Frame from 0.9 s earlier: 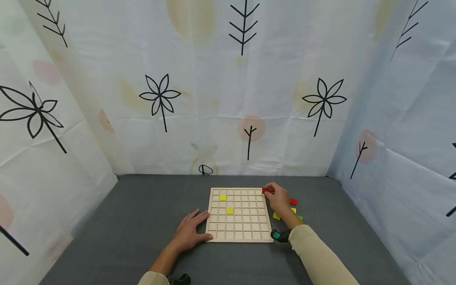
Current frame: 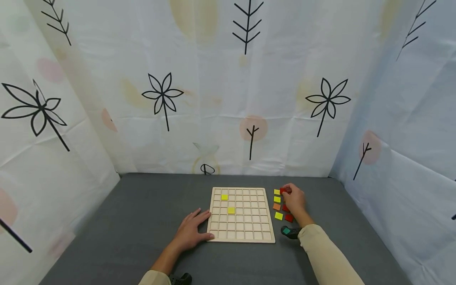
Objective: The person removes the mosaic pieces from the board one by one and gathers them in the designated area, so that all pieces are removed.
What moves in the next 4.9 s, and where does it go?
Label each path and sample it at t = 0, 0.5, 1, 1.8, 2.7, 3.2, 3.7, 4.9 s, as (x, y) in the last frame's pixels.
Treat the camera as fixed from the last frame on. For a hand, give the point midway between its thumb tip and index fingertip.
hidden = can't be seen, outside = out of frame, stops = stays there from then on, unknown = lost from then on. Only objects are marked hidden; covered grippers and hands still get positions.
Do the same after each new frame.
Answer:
right hand: (283, 191) (289, 193) (289, 192) (270, 193) (251, 199) (239, 205) (231, 208) (230, 212)

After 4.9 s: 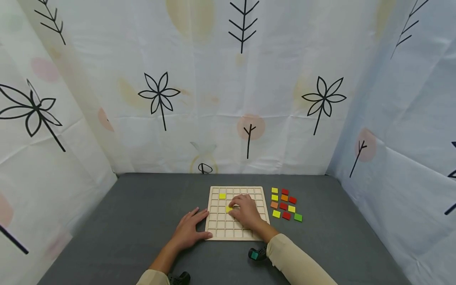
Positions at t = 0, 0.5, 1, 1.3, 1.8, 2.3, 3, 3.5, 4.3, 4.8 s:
yellow square mosaic tile: (229, 209) (229, 209) (229, 208) (229, 209) (234, 206) (245, 202) (262, 191) (277, 185) (294, 190) (295, 192)
right hand: (228, 211) (228, 211) (228, 210) (228, 210) (233, 207) (245, 202) (261, 192) (276, 185) (295, 191) (297, 195)

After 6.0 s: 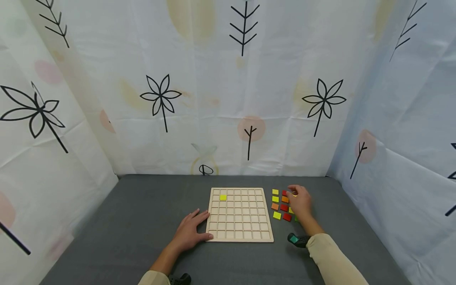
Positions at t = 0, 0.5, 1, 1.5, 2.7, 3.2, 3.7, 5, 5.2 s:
right hand: (287, 191) (273, 193) (259, 194) (247, 196) (227, 197) (224, 200) (224, 197) (226, 198) (229, 197)

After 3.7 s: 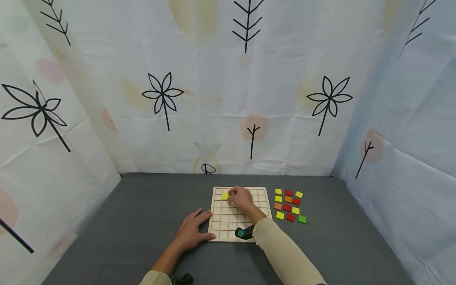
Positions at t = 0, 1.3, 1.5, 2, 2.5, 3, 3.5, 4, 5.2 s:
yellow square mosaic tile: (225, 196) (229, 197) (232, 196) (240, 194) (251, 190) (266, 190) (279, 193) (292, 196) (304, 207)
right hand: (226, 197) (228, 197) (231, 197) (239, 195) (251, 191) (265, 191) (280, 193) (295, 196) (307, 208)

